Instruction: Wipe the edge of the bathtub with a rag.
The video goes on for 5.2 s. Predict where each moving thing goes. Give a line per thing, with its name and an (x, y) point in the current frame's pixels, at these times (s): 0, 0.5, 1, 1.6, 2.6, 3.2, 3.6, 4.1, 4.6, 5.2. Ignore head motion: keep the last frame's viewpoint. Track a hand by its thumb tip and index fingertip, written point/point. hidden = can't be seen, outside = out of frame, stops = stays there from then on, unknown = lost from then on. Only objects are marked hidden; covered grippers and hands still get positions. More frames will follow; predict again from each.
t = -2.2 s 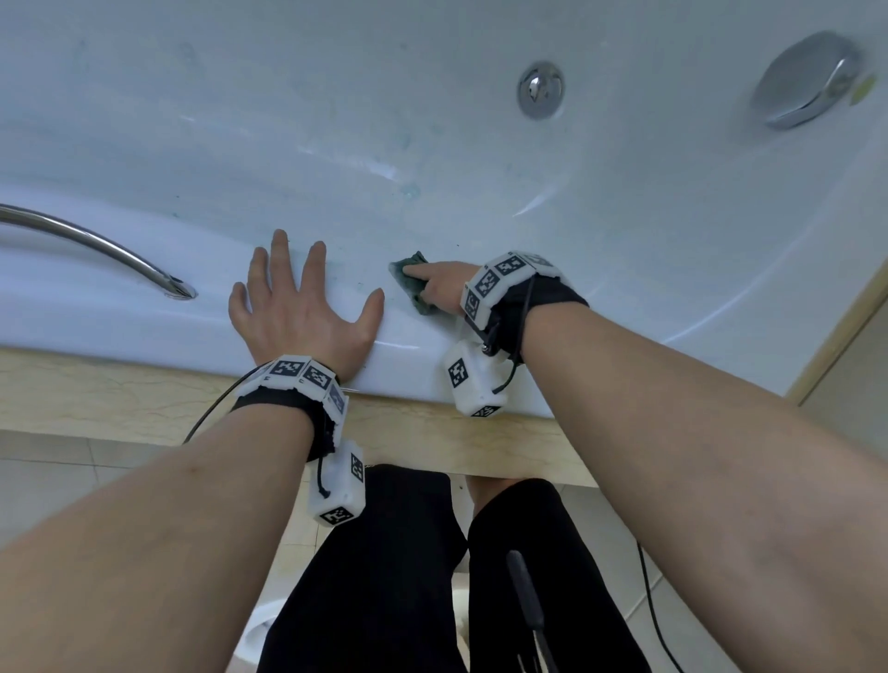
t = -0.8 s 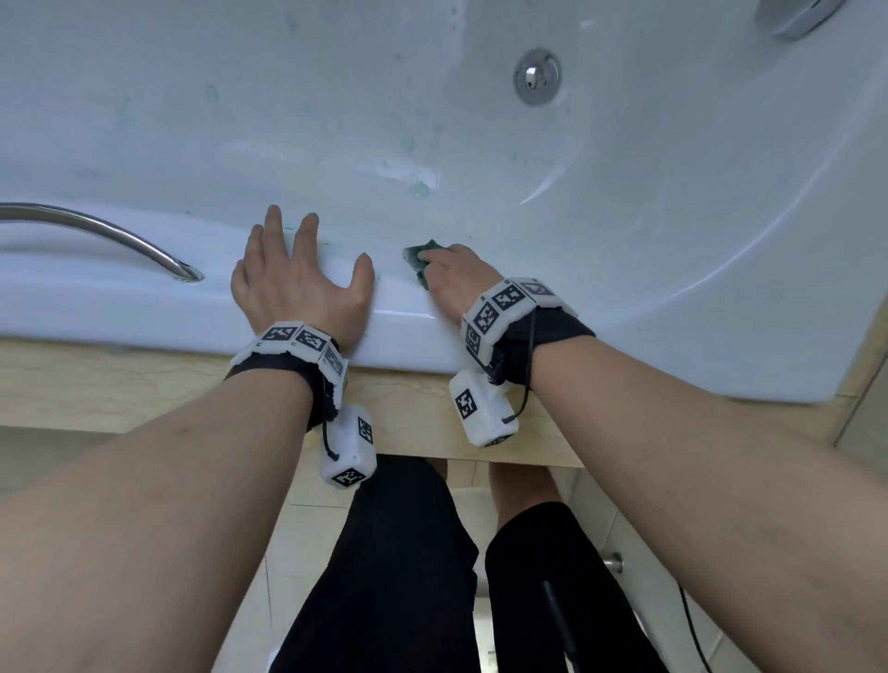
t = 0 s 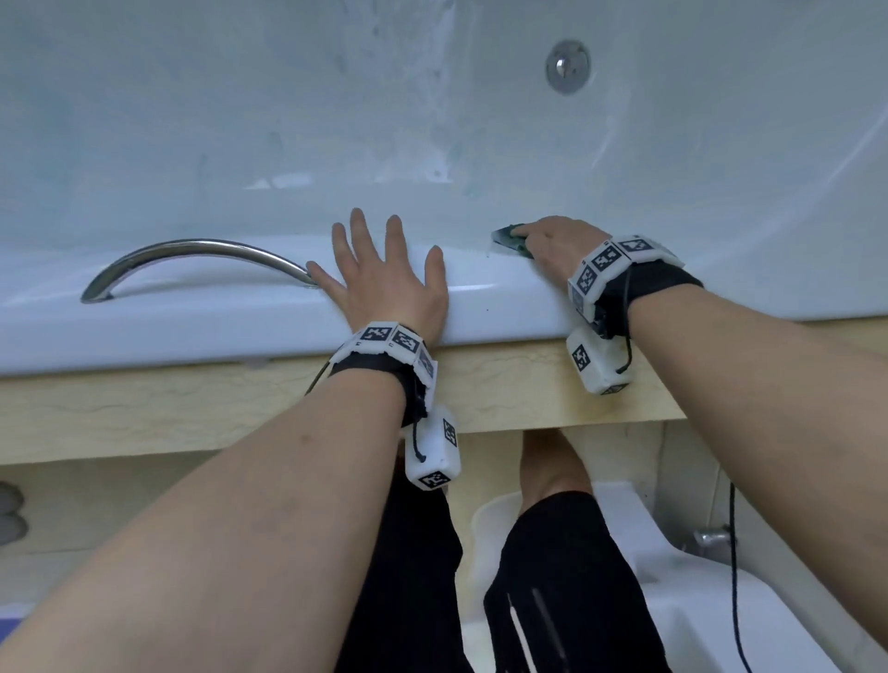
dark green rag: (512, 240) (508, 242) (477, 240) (457, 244) (487, 247) (477, 254) (470, 242) (493, 232) (467, 229) (459, 227)
left hand: (429, 249)/(389, 215) (409, 255)/(371, 217) (406, 253)/(369, 216) (406, 253)/(368, 214) (405, 249)/(367, 211) (402, 248)/(363, 210) (400, 248)/(364, 211) (404, 252)/(372, 219) (409, 255)/(375, 224) (409, 257)/(377, 227)
right hand: (533, 231)/(511, 234) (539, 239)/(527, 253) (490, 247)/(482, 239) (447, 262)/(442, 226) (480, 270)/(479, 232) (463, 299)/(455, 243) (460, 263)/(460, 228) (505, 250)/(492, 243) (465, 249)/(463, 246) (444, 248)/(450, 249)

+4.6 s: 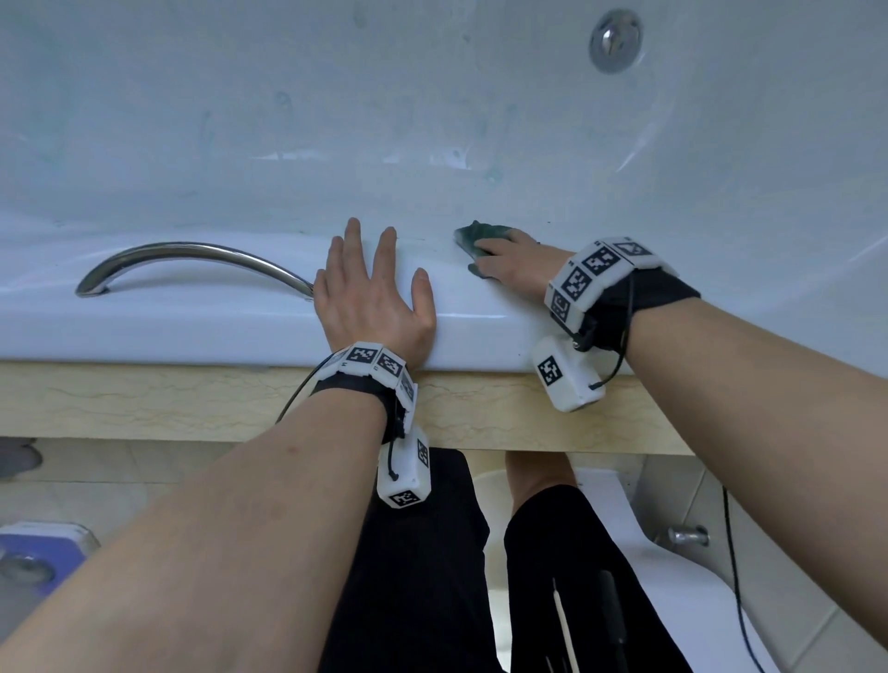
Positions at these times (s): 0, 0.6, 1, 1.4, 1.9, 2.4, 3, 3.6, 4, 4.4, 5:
dark green rag: (481, 240) (473, 239) (480, 244) (465, 242) (452, 242) (434, 236) (437, 235) (412, 233) (405, 238) (435, 245) (420, 247)
left hand: (417, 274)/(384, 233) (417, 276)/(386, 235) (416, 275)/(385, 232) (415, 270)/(382, 226) (355, 258)/(306, 212) (295, 252)/(249, 221) (295, 262)/(261, 232) stops
right hand: (477, 265)/(476, 255) (455, 263)/(462, 260) (471, 263)/(465, 269) (446, 263)/(455, 242) (445, 263)/(458, 247) (430, 262)/(438, 245) (419, 256)/(430, 244) (409, 263)/(410, 243) (379, 275)/(392, 231) (419, 282)/(429, 235) (416, 248)/(423, 248)

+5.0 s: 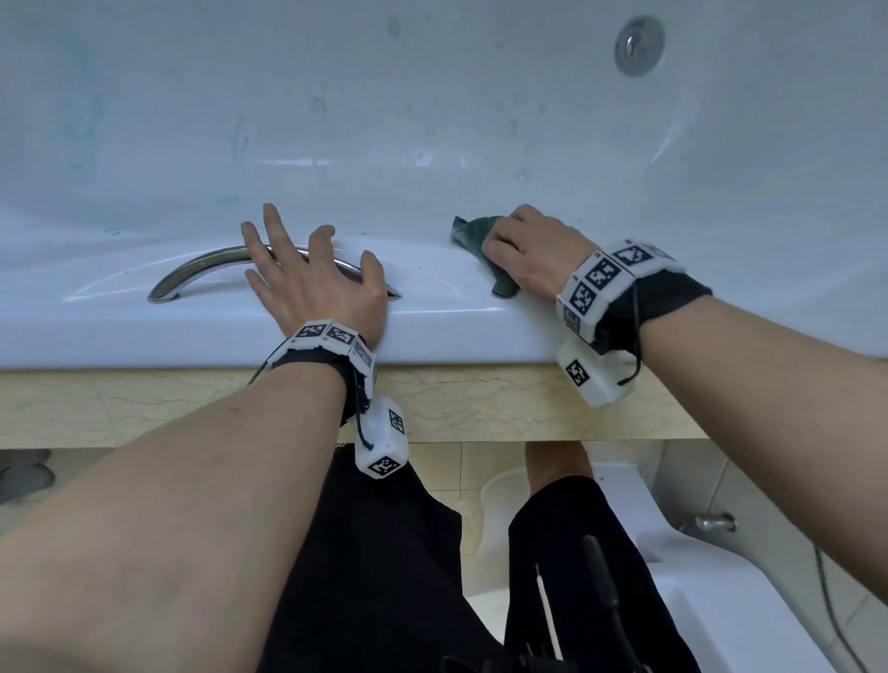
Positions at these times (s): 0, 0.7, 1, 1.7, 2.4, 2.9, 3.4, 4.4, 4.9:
dark green rag: (484, 244) (505, 256) (458, 249) (428, 244) (453, 241) (408, 236) (356, 230) (361, 227) (320, 227)
left hand: (364, 260)/(330, 235) (364, 258)/(331, 234) (364, 257)/(332, 235) (361, 256)/(332, 235) (364, 249)/(336, 233) (256, 205)/(219, 203) (242, 215)/(224, 207) (247, 222)/(234, 214) (248, 224)/(242, 220)
right hand: (484, 245)/(485, 245) (489, 261)/(498, 233) (438, 259)/(447, 225) (410, 249)/(427, 231) (432, 243)/(456, 232) (391, 239)/(412, 226) (336, 236)/(357, 216) (364, 235)/(360, 235) (316, 237)/(311, 218)

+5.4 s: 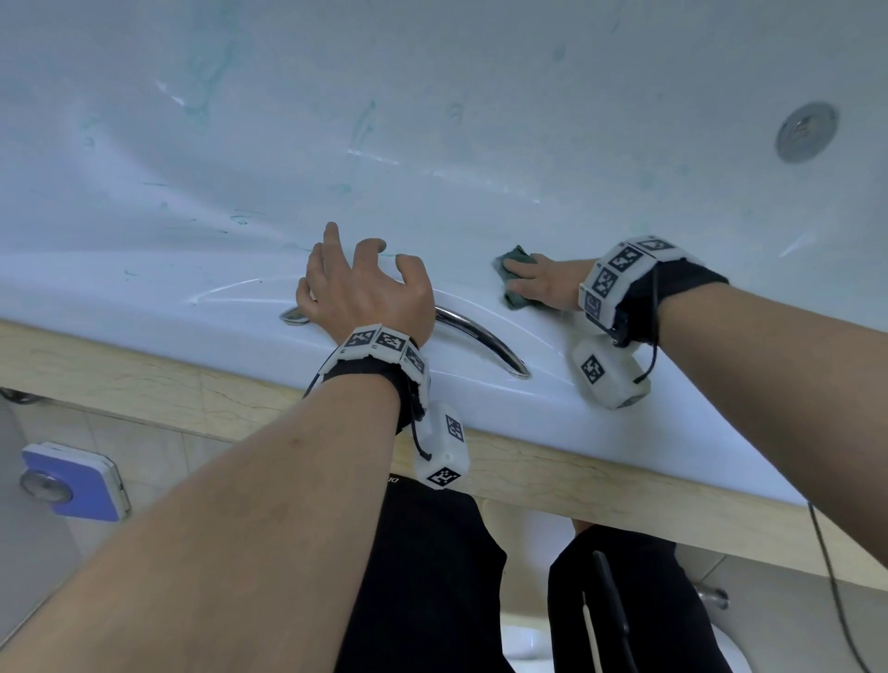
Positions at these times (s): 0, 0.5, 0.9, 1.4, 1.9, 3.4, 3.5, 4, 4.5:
dark green rag: (518, 275) (525, 279) (444, 262) (488, 276) (544, 287) (504, 289) (502, 290) (445, 266) (387, 256)
left hand: (395, 264)/(383, 251) (395, 264)/(383, 251) (395, 263)/(382, 250) (394, 262)/(382, 249) (394, 261)/(383, 250) (396, 253)/(381, 241) (398, 254)/(371, 232) (291, 262)/(237, 244) (296, 261)/(240, 245)
right hand: (530, 291)/(509, 277) (539, 293)/(517, 282) (442, 296)/(423, 258) (492, 293)/(474, 279) (562, 302)/(537, 283) (492, 303)/(496, 270) (490, 301)/(499, 267) (446, 281)/(434, 236) (385, 267)/(358, 235)

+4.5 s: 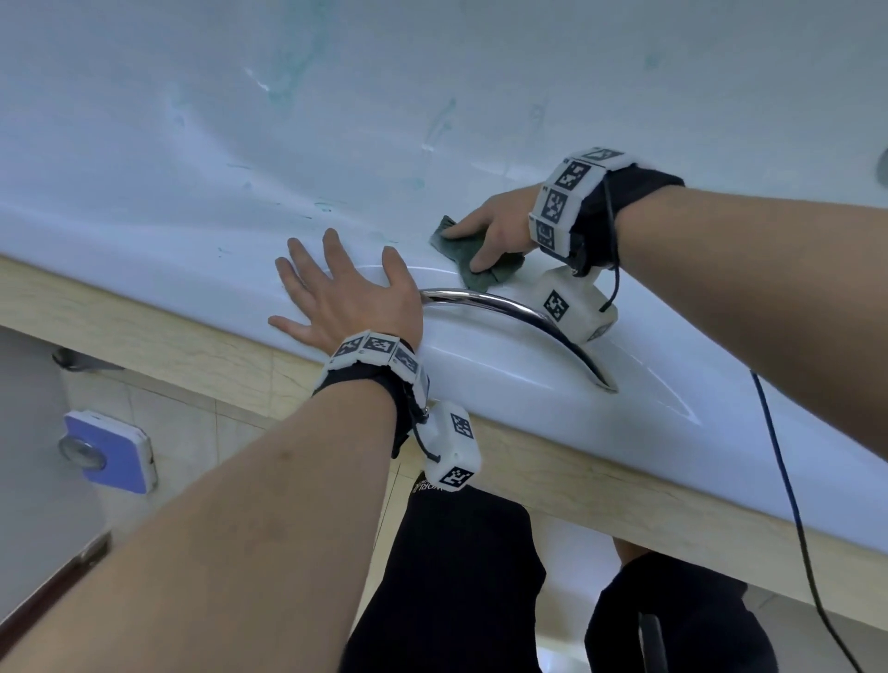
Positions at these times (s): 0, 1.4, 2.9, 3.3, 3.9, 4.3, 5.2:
dark green rag: (472, 254) (536, 265) (500, 255) (478, 249) (410, 244) (424, 250) (352, 251)
left hand: (384, 252)/(328, 231) (385, 253)/(331, 234) (385, 252)/(330, 231) (384, 254)/(323, 228) (260, 220)/(185, 226) (257, 216)/(186, 222) (151, 235)/(97, 229)
right hand: (471, 265)/(443, 231) (535, 273)/(508, 244) (487, 254)/(475, 231) (460, 257)/(447, 230) (394, 246)/(379, 214) (406, 256)/(395, 217) (333, 258)/(334, 211)

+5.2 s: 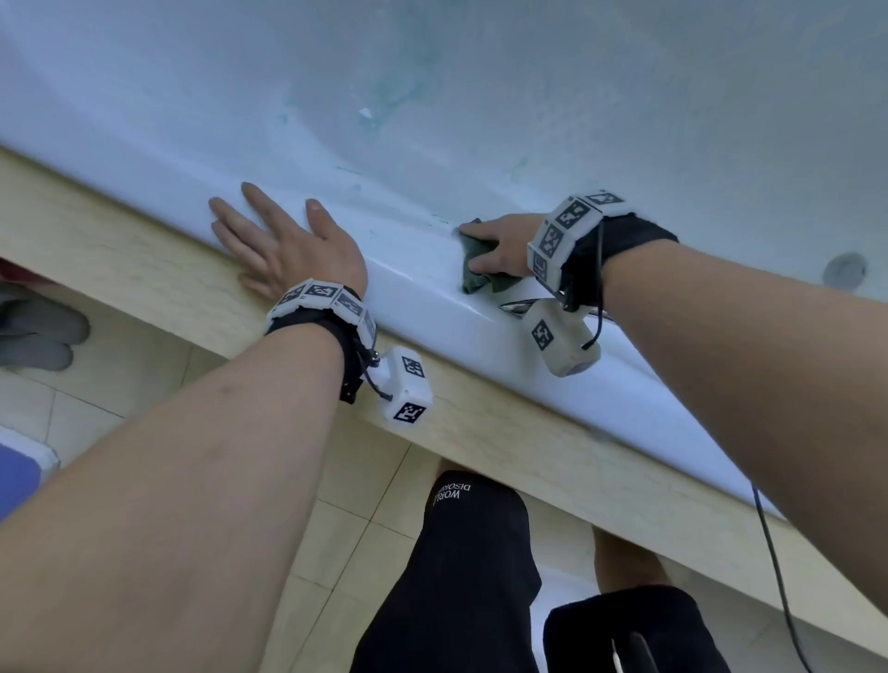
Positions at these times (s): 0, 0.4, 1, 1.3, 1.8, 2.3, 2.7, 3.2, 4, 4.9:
dark green rag: (480, 258) (452, 247) (432, 240) (397, 225) (417, 227) (412, 233) (322, 216) (332, 216) (261, 198) (212, 185)
left hand: (304, 205)/(241, 190) (301, 199)/(233, 184) (305, 194)/(241, 174) (313, 194)/(255, 170) (237, 165)/(189, 131) (235, 164)/(188, 126) (220, 160)/(172, 123) (174, 162)/(129, 124) (113, 165)/(80, 127) (55, 148)/(42, 103)
right hand: (469, 261)/(464, 221) (440, 252)/(436, 217) (418, 246)/(423, 212) (376, 228)/(384, 197) (400, 228)/(409, 208) (391, 240)/(403, 206) (292, 226)/(306, 175) (301, 228)/(324, 180) (233, 215)/(257, 163) (185, 214)/(206, 150)

